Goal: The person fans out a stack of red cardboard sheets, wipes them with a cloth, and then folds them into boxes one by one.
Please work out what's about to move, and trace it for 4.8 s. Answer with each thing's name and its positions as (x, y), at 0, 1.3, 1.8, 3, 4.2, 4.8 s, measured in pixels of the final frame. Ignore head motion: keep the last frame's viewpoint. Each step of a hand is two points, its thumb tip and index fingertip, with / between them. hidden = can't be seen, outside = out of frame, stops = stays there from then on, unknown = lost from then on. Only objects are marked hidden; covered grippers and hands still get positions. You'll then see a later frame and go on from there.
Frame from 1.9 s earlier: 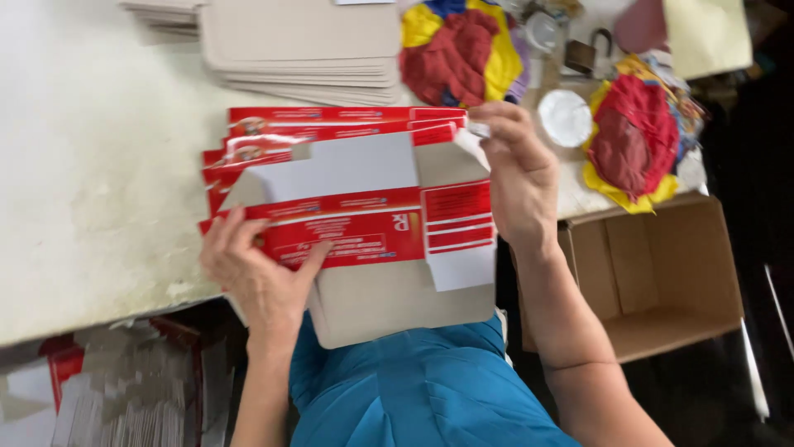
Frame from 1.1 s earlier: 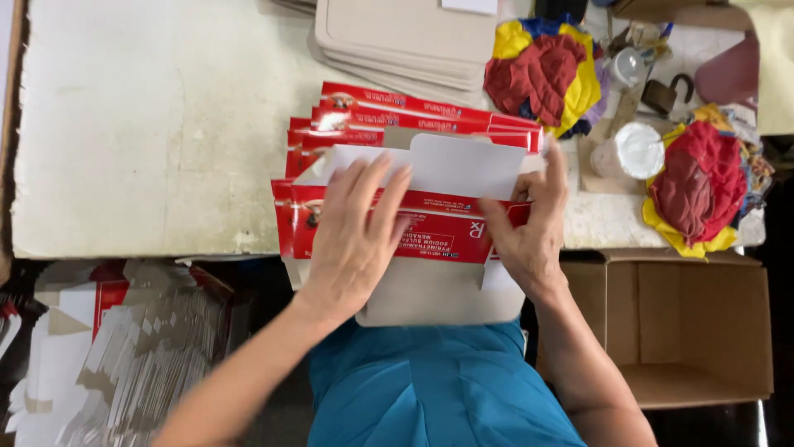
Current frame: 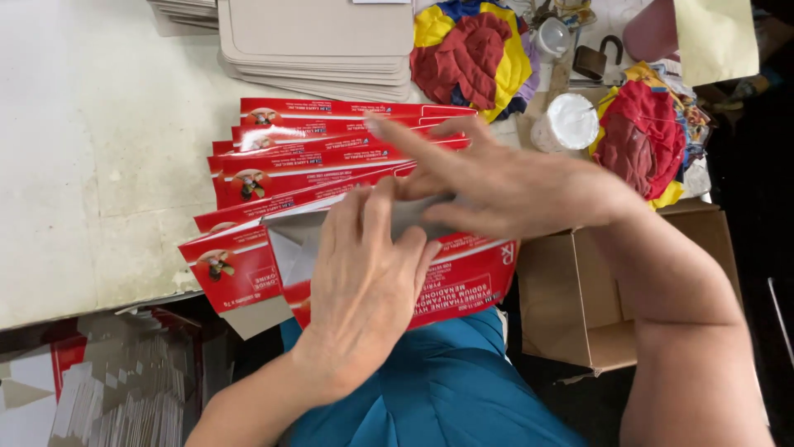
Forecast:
red and white cardboard carton: (403, 261) (231, 253) stops
red and white cardboard carton: (320, 25) hidden (353, 236) (353, 254) (365, 226) (378, 227)
left hand: (434, 244)/(406, 238) (290, 188)/(295, 141) (203, 208)/(232, 187) (184, 227)/(223, 212) (344, 245)/(243, 192) (346, 243)/(252, 190)

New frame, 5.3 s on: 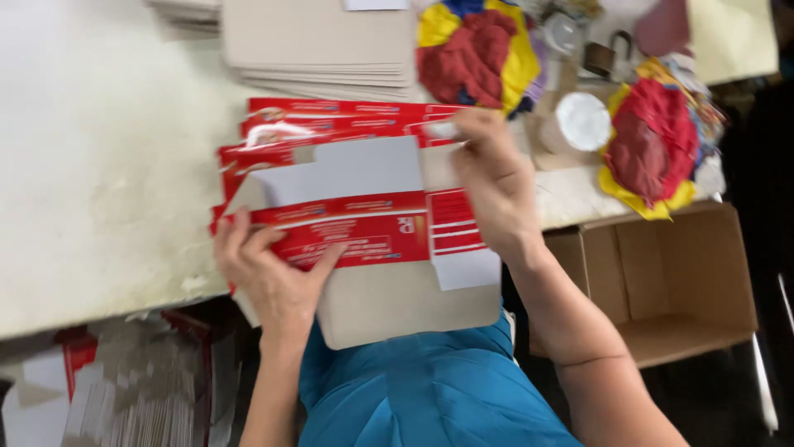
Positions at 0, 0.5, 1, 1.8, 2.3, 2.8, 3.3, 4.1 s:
red and white cardboard carton: (372, 236) (367, 241) (369, 262) (404, 270) (373, 258) (357, 249) (357, 249) hidden
red and white cardboard carton: (316, 32) (316, 32) (316, 32) (316, 32) (316, 32) (316, 32) (330, 103) (354, 229)
left hand: (342, 243)/(265, 228) (347, 242)/(278, 231) (364, 200)/(376, 130) (447, 271)/(417, 257) (361, 243)/(352, 240) (368, 207)/(344, 153) (333, 202)/(318, 158) (176, 207)/(207, 150)
right hand: (456, 164)/(446, 143) (356, 198)/(308, 193) (513, 191)/(597, 155) (432, 206)/(385, 110) (480, 165)/(508, 107) (362, 51)/outside unknown

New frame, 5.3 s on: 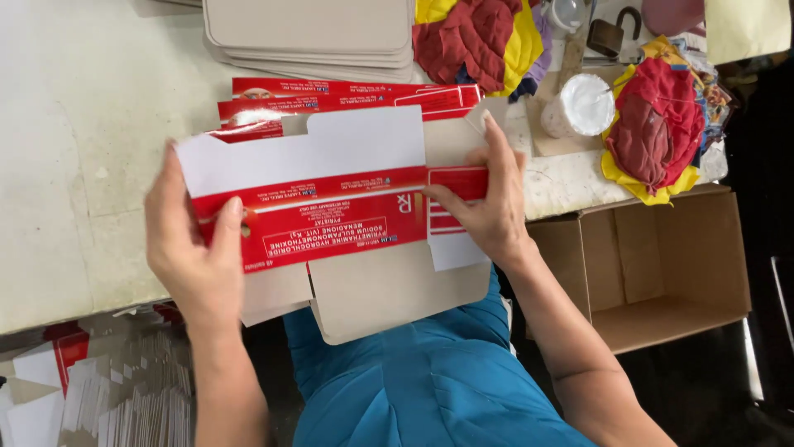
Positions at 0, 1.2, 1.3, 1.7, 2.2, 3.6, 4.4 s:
red and white cardboard carton: (354, 221) (369, 228) (369, 232) (362, 231) (352, 232) (395, 263) (359, 234)
left hand: (243, 200)/(187, 147) (333, 244)/(236, 198) (332, 245)/(235, 200) (330, 240)/(233, 208) (327, 238)/(248, 224) (431, 248)/(413, 247) (325, 196)/(338, 148)
right hand: (428, 194)/(486, 122) (509, 145)/(490, 125) (509, 146)/(487, 131) (482, 152)/(468, 150) (285, 203)/(244, 186) (456, 179)/(442, 62) unknown

